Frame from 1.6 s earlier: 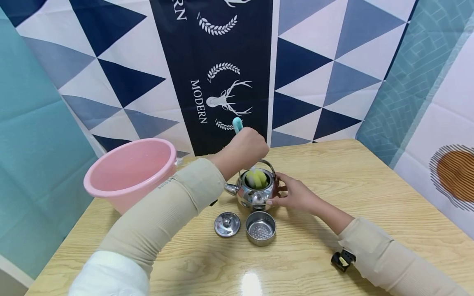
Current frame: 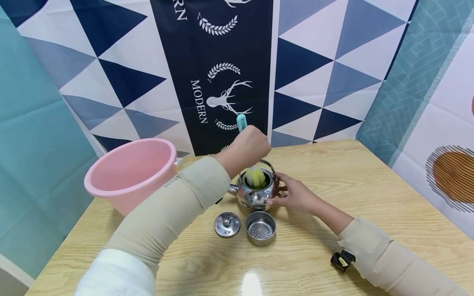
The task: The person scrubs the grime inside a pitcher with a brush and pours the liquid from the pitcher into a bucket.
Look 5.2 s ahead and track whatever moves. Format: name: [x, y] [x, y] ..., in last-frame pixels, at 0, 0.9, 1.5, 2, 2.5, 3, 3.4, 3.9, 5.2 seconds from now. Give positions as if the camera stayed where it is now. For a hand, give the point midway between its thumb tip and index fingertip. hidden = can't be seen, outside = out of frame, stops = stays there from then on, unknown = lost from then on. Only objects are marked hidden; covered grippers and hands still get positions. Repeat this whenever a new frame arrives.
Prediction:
yellow sponge brush with teal handle: [250, 152] [258, 158] [247, 156] [247, 153] [252, 154] [253, 156] [247, 156] [248, 152] [244, 153]
left hand: [261, 151] [274, 161] [260, 156] [256, 152] [262, 155] [262, 161] [256, 159] [258, 153] [251, 157]

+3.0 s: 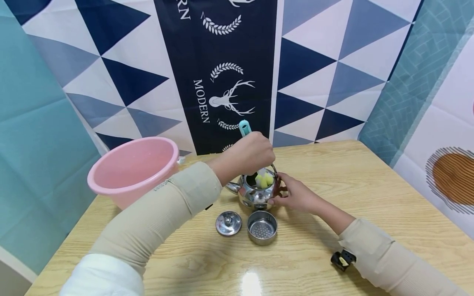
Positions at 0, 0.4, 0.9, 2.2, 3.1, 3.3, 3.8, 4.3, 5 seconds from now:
left hand: [265, 161] [259, 159] [261, 153] [254, 157] [261, 160] [259, 161] [258, 156] [265, 156] [261, 162]

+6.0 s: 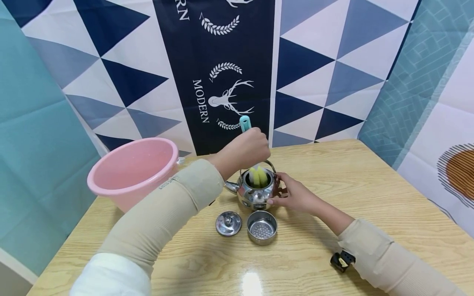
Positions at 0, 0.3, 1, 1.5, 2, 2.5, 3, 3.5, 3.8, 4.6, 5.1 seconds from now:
yellow sponge brush with teal handle: [252, 152] [256, 154] [251, 156] [250, 152] [256, 154] [250, 156] [244, 153] [246, 154] [246, 155] [242, 154] [246, 153]
left hand: [263, 154] [268, 157] [265, 157] [261, 152] [268, 157] [262, 160] [255, 153] [257, 156] [256, 160] [252, 158] [256, 157]

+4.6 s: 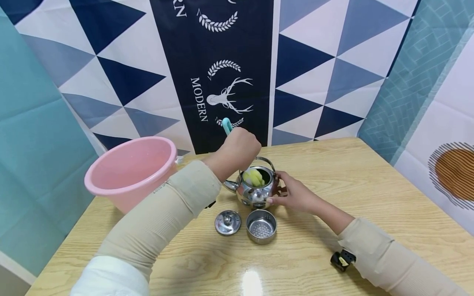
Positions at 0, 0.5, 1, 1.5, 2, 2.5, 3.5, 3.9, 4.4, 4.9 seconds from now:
yellow sponge brush with teal handle: [241, 153] [245, 153] [244, 155] [233, 164] [230, 170] [229, 170] [223, 169] [218, 168] [213, 170] [207, 172]
left hand: [251, 157] [255, 157] [254, 163] [246, 172] [240, 177] [236, 174] [229, 172] [226, 171] [223, 173] [217, 176]

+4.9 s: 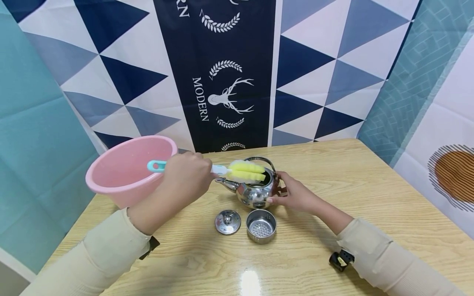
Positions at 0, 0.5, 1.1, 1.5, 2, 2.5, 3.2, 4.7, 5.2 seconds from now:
yellow sponge brush with teal handle: [207, 169] [203, 174] [202, 184] [204, 189] [203, 186] [196, 186] [194, 187] [190, 193] [191, 199]
left hand: [217, 174] [212, 178] [207, 191] [208, 195] [208, 192] [202, 193] [197, 197] [193, 203] [194, 208]

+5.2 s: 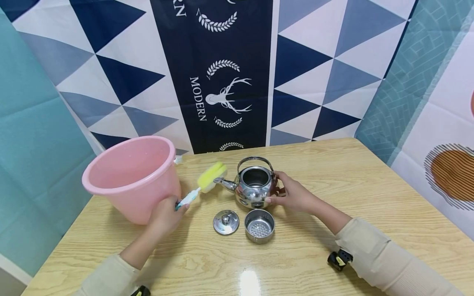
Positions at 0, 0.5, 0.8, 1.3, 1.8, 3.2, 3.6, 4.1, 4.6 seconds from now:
yellow sponge brush with teal handle: [188, 199] [189, 204] [190, 205] [190, 209] stops
left hand: [192, 208] [193, 211] [194, 213] [195, 223] [194, 221] [239, 180] [237, 181] [238, 180] [238, 174]
right hand: [278, 186] [278, 185] [278, 185] [277, 185] [278, 185] [282, 172] [281, 177] [281, 176] [280, 171]

